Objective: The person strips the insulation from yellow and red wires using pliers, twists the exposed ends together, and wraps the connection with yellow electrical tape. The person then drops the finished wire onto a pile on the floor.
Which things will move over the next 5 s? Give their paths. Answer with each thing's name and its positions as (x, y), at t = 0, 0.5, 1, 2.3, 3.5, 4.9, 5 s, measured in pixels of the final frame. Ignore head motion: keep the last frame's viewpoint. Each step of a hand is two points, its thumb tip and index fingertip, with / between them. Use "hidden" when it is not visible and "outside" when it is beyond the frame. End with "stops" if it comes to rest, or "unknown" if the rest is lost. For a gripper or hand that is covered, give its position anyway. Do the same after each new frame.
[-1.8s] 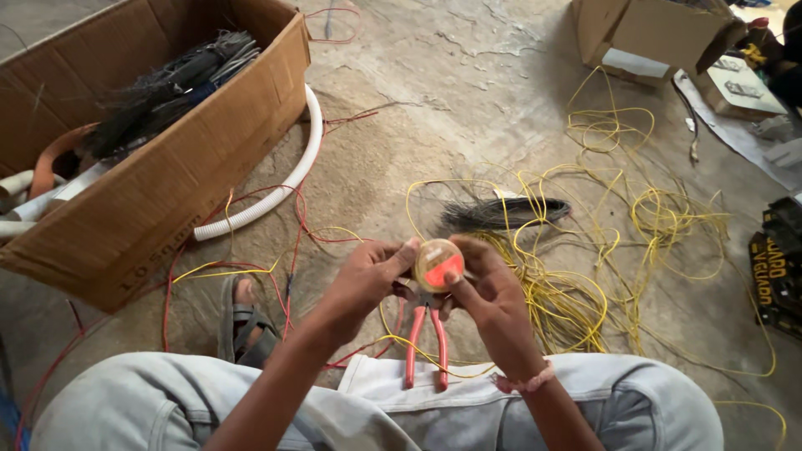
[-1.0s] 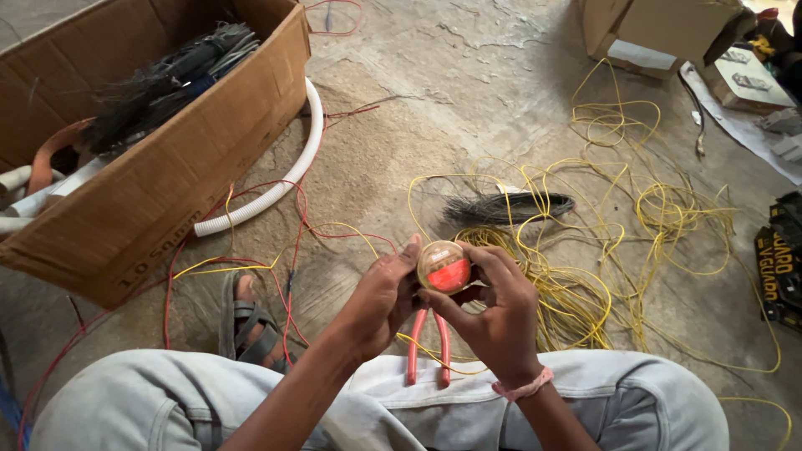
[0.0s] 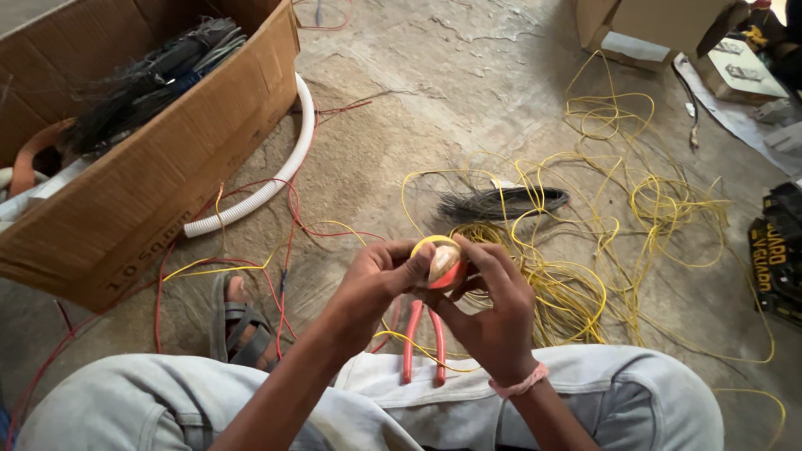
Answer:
yellow electrical tape roll: (437, 262) (429, 267) (422, 257) (451, 254) (453, 282) (444, 302) (443, 302)
round red tape label disc: (445, 266) (453, 268) (471, 266) hidden hidden hidden hidden
left hand: (429, 250)/(451, 261) (454, 280)/(455, 272) (440, 254)/(447, 262) (428, 255)/(423, 246) (438, 269)/(435, 258) (423, 312)/(417, 281) (423, 301)/(414, 279)
right hand: (423, 293)/(455, 240) (422, 300)/(447, 247) (443, 280)/(448, 252) (482, 263)/(461, 252) (481, 267)/(465, 267) (455, 280)/(443, 288) (452, 281)/(439, 287)

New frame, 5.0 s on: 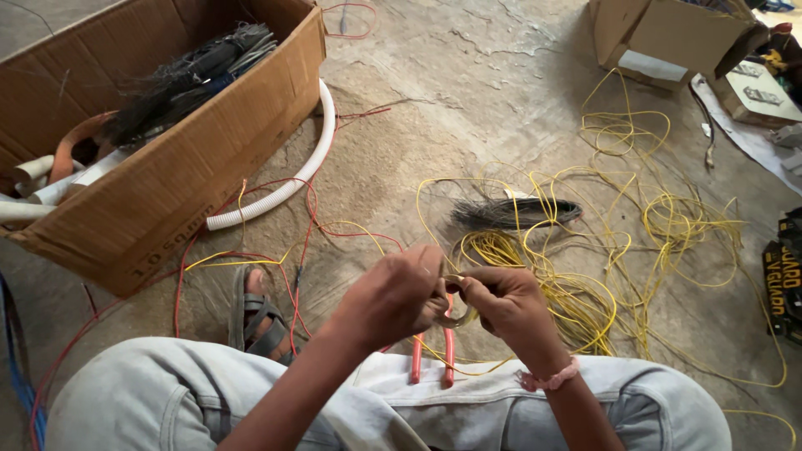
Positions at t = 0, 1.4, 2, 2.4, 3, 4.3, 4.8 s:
yellow electrical tape roll: (456, 301) (467, 263) (471, 279) (469, 282) (461, 285) (456, 263) (489, 248)
left hand: (436, 299)/(429, 277) (459, 254)/(459, 275) (461, 262)/(460, 279) (446, 253)/(444, 264) (429, 252)/(424, 252) (408, 240)/(408, 233) (437, 256)/(438, 250)
right hand: (465, 281)/(452, 286) (452, 292)/(474, 278) (449, 297)/(464, 250) (459, 290)/(466, 267) (488, 268)/(465, 279) (487, 270)/(462, 276) (532, 259)/(500, 259)

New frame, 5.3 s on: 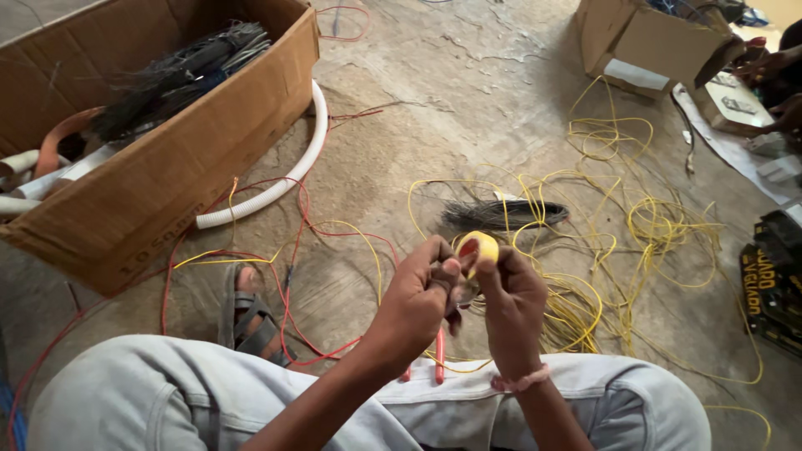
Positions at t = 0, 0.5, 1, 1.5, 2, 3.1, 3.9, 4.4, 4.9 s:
yellow electrical tape roll: (476, 254) (496, 270) (488, 279) (486, 273) (452, 263) (481, 283) (488, 289) (484, 299) (476, 310)
clear plastic tape wrapper: (456, 267) (438, 262) (448, 307) (474, 331) (517, 345) hidden hidden hidden hidden
left hand: (459, 265)/(461, 277) (395, 247)/(396, 242) (427, 282)/(421, 286) (474, 290)/(469, 300) (510, 322)/(505, 314) (451, 276)/(467, 259) (463, 291)/(474, 275) (469, 298)/(473, 288) (460, 309)/(461, 296)
right hand: (492, 261)/(476, 264) (516, 255)/(500, 250) (515, 245)/(502, 261) (502, 253)/(490, 269) (474, 252)/(459, 271) (495, 251)/(481, 275) (499, 255)/(490, 281) (489, 262)/(486, 288) (480, 279)/(483, 302)

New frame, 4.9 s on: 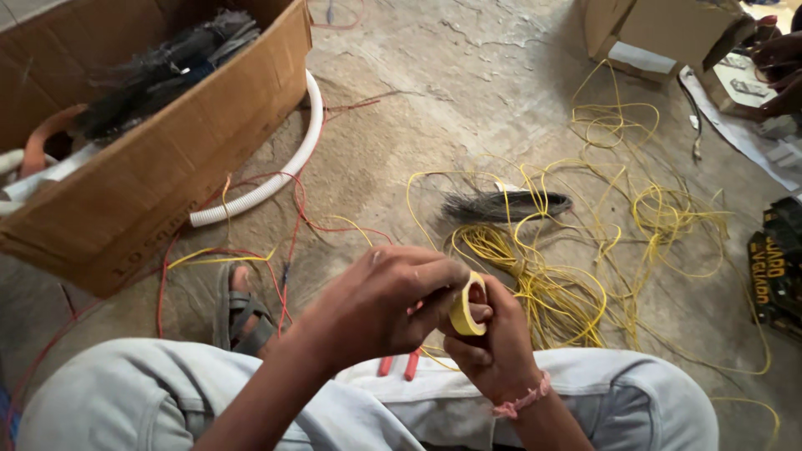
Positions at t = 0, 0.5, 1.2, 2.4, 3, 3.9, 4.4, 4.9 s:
yellow electrical tape roll: (470, 304) (464, 311) (481, 299) (495, 331) (498, 343) (513, 311) (517, 311) (507, 290)
left hand: (452, 304)/(453, 291) (459, 323)/(439, 297) (438, 291)/(453, 275) (480, 343)/(476, 300) (488, 360)/(474, 321) (491, 327)/(483, 298) (488, 308)/(484, 290) (484, 297)/(473, 273)
right hand: (475, 272)/(478, 296) (469, 277)/(463, 303) (501, 249)/(465, 288) (498, 268)/(463, 291) (492, 298)/(449, 307) (525, 274)/(496, 280) (536, 262)/(507, 293) (546, 262)/(508, 268)

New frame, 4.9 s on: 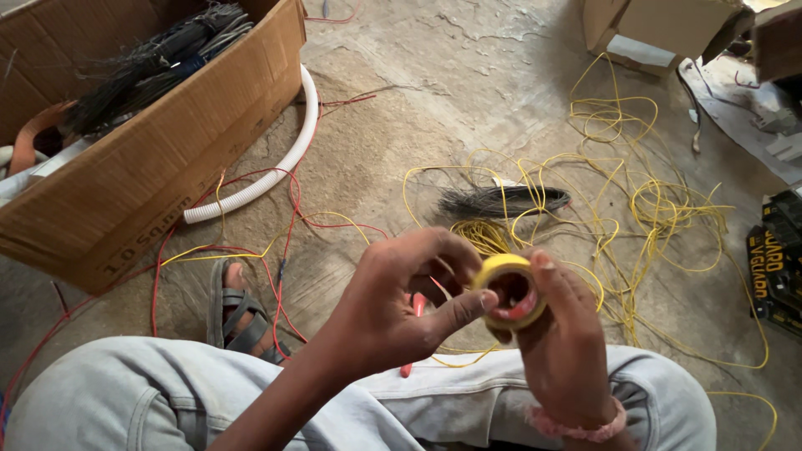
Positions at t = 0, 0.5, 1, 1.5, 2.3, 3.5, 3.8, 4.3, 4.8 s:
yellow electrical tape roll: (509, 291) (481, 264) (467, 264) (467, 251) (433, 251) (455, 300) (423, 270) (403, 237) (452, 265)
left hand: (485, 298)/(474, 273) (452, 277)/(463, 245) (447, 271)/(469, 244) (472, 292)/(473, 222) (439, 287)/(448, 217) (471, 325)/(483, 276) (460, 295)/(446, 243) (437, 274)/(419, 212) (469, 317)/(467, 226)
right hand: (549, 262)/(510, 267) (494, 299)/(507, 261) (489, 302)/(495, 287) (494, 284)/(491, 280) (502, 288)/(492, 295) (483, 292)/(493, 281) (484, 299)/(492, 290) (528, 271)/(527, 263) (483, 284)/(459, 269)

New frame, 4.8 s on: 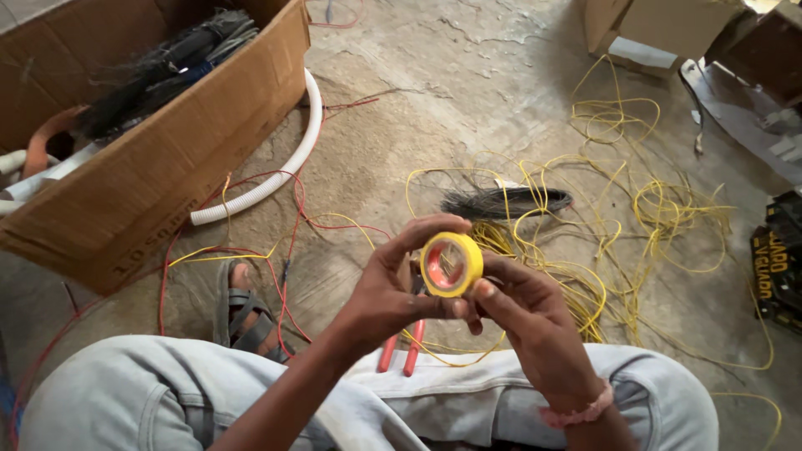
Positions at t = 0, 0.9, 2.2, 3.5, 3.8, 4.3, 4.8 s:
yellow electrical tape roll: (451, 264) (467, 267) (449, 280) (428, 274) stops
left hand: (468, 315)/(465, 227) (464, 283)/(463, 241) (476, 325)/(483, 248) (469, 313)/(441, 264) (473, 312)/(442, 263) (483, 322)/(447, 268) (480, 320)/(444, 263)
right hand: (482, 283)/(459, 269) (490, 278)/(468, 277) (484, 283)/(482, 271) (466, 272)/(462, 270) (464, 276)/(461, 274) (470, 283)/(469, 277) (469, 282)/(469, 276)

